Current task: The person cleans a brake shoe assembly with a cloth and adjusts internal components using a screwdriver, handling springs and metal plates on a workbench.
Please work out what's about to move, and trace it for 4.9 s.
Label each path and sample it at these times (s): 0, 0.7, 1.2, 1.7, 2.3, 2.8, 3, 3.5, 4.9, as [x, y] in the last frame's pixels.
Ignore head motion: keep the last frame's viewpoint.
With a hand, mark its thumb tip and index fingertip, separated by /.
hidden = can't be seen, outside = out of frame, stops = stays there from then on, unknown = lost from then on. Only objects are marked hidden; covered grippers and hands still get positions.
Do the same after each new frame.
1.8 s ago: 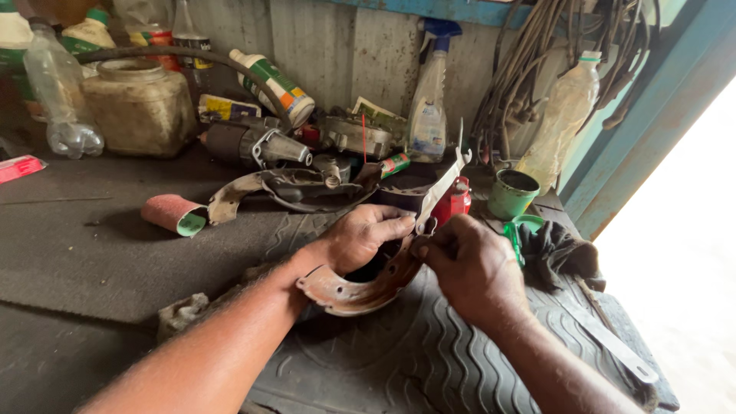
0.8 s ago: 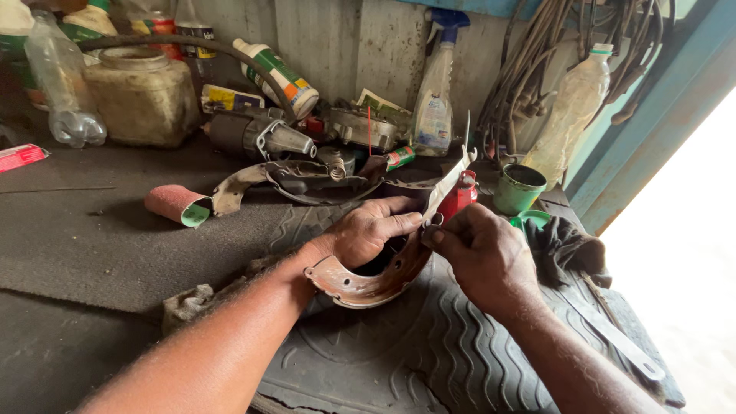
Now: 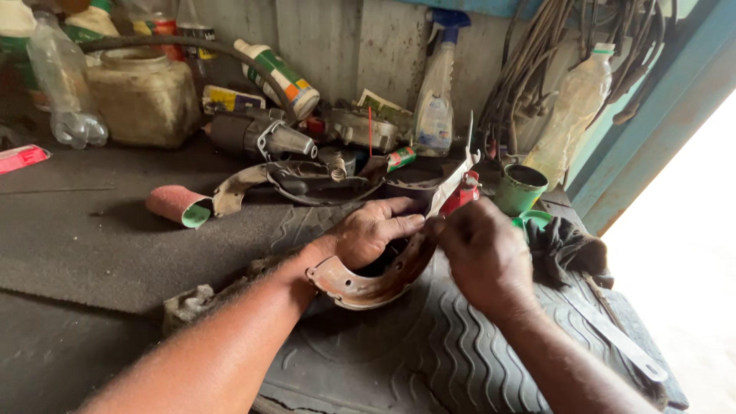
folded brown sandpaper: hidden hidden hidden hidden hidden hidden hidden [466, 247] [434, 297]
right hand: [432, 224]/[453, 231] [437, 211]/[447, 217] [438, 229]/[446, 228] [436, 230]/[434, 221] [438, 234]/[434, 227] [437, 235]/[433, 226] [434, 235]/[433, 227] [465, 223]/[468, 214] [418, 267]/[419, 250]

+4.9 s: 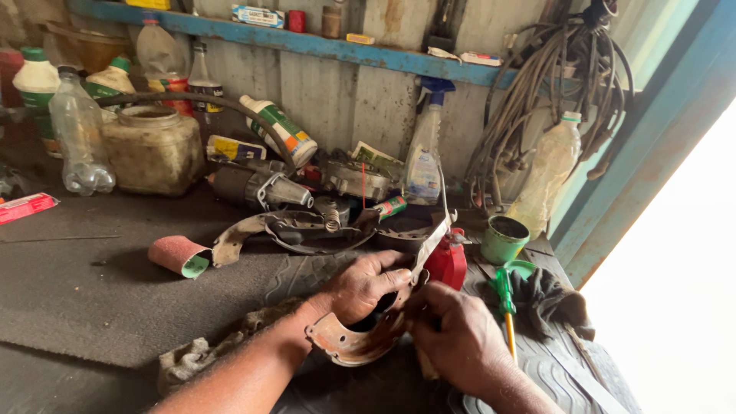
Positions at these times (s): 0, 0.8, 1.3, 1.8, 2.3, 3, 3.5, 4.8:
rusty brake shoe with lever: [374, 342] [386, 359] [375, 356] [371, 358] [368, 352] [372, 361] [373, 354] [373, 363]
folded brown sandpaper: [423, 354] [463, 304] [443, 315] [412, 294] hidden hidden hidden [431, 323]
left hand: [413, 274]/[422, 278] [402, 267]/[401, 266] [387, 247]/[398, 276] [379, 248]/[391, 273] [380, 252]/[392, 267] [383, 255]/[392, 280] [386, 255]/[394, 268] [385, 251]/[395, 277]
right hand: [408, 323]/[409, 306] [460, 276]/[469, 251] [434, 289]/[436, 269] [399, 297]/[407, 286] [373, 343]/[363, 328] [378, 321]/[354, 305] [437, 411]/[400, 394] [450, 319]/[431, 300]

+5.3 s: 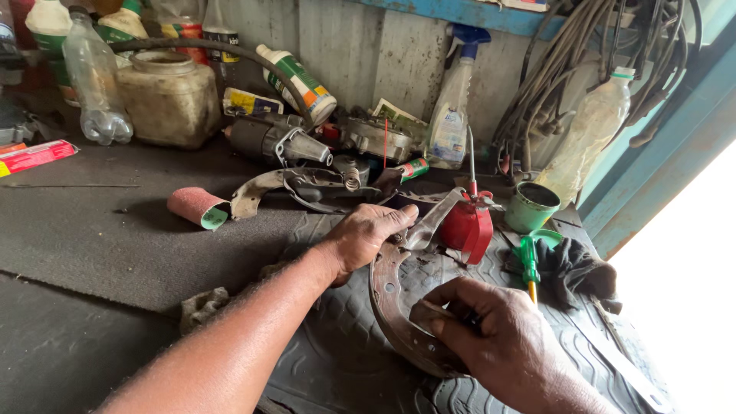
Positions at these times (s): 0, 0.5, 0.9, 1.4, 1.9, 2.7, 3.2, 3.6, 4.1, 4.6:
left hand: [412, 208]/[418, 238] [414, 209]/[414, 235] [408, 206]/[416, 234] [406, 207]/[416, 236] [412, 209]/[418, 233] [411, 203]/[421, 231] [404, 203]/[409, 228] [394, 191]/[413, 222] [393, 194]/[412, 222] [399, 201]/[413, 226]
right hand: [433, 324]/[429, 309] [396, 304]/[428, 303] [398, 313]/[427, 310] [395, 276]/[420, 273] [425, 342]/[451, 326] [453, 347]/[475, 325] [400, 301]/[430, 289] [398, 242]/[429, 253] [387, 242]/[406, 241] [395, 299]/[418, 285]

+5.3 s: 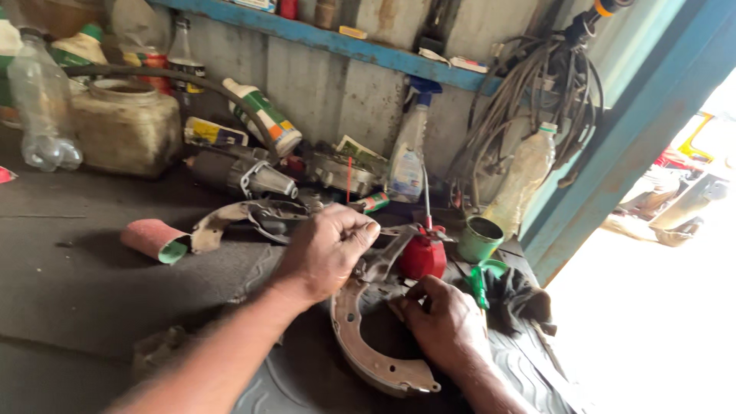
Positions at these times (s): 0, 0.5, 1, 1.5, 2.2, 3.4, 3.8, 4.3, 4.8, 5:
rusty brake shoe with lever: [353, 344] [353, 344] [353, 344] [353, 344] [343, 339] hidden [322, 305] [331, 273] [323, 338] [329, 338]
dirty beige cloth: [164, 348] [212, 337] [213, 233] [432, 285] [389, 272] [358, 282] [362, 312] [352, 317] [336, 289] [342, 277]
left hand: [379, 228]/[372, 231] [202, 378]/[207, 318] [203, 164]/[212, 190] [336, 212]/[331, 243] [350, 245]/[349, 270] [342, 238]/[338, 268] [349, 242]/[344, 264] [343, 233]/[345, 259] [329, 218]/[346, 253] [329, 218]/[346, 249]
right hand: [397, 303]/[414, 300] [399, 294]/[416, 288] [422, 264]/[428, 262] [448, 244]/[447, 238] [368, 277]/[401, 250] [290, 346]/[335, 248] [363, 371]/[360, 311] [372, 354]/[352, 300] [322, 331]/[341, 246] [329, 305]/[359, 229]

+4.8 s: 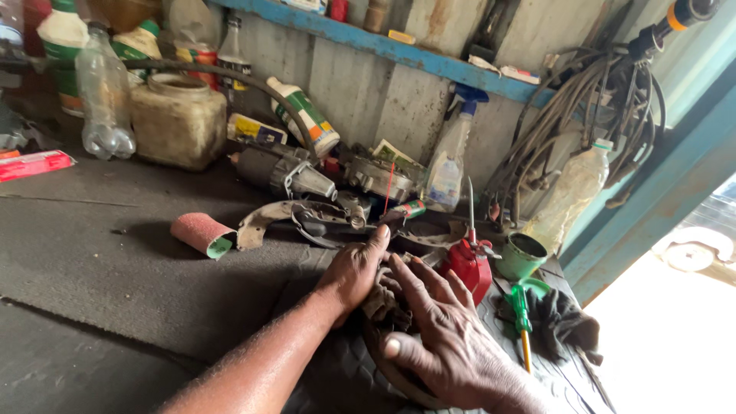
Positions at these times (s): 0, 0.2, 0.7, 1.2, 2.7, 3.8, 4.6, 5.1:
dirty beige cloth: [390, 299] [395, 287] [406, 291] [400, 285] [414, 280] [395, 312] [477, 330] [494, 373]
left hand: [384, 225]/[394, 261] [383, 225]/[394, 258] [392, 230]/[397, 262] [396, 233]/[395, 270] [391, 232]/[401, 259] [403, 261]/[403, 258] [406, 264]/[404, 250] [397, 248]/[400, 254]
right hand: [383, 345]/[399, 256] [390, 317]/[417, 241] [382, 374]/[383, 286] [383, 321]/[398, 263] [393, 313]/[379, 274] [407, 348]/[382, 319] [492, 350]/[464, 321] [507, 371]/[483, 348]

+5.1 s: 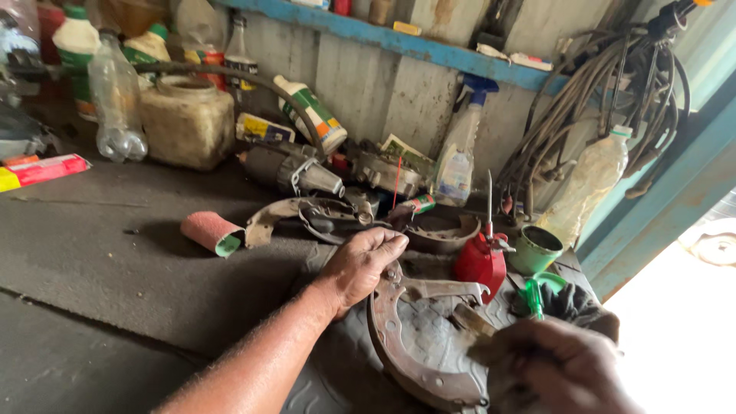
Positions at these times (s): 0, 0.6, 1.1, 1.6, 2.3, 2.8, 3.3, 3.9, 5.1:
dirty beige cloth: [506, 368] [386, 318] [438, 283] [427, 310] [347, 387] stops
green-handled screwdriver: [536, 308] [536, 308] [536, 308] [536, 308] [536, 308] [553, 306] [534, 267] [492, 242] [471, 239]
left hand: [403, 242]/[407, 248] [388, 240]/[400, 244] [401, 243]/[407, 255] stops
right hand: [519, 366]/[494, 343] [393, 333]/[377, 314] [439, 296]/[421, 274] [449, 331]/[432, 307] [493, 322]/[509, 318] [569, 328]/[563, 335] [477, 273]/[488, 261] [442, 262]/[458, 244] [416, 261]/[422, 264]

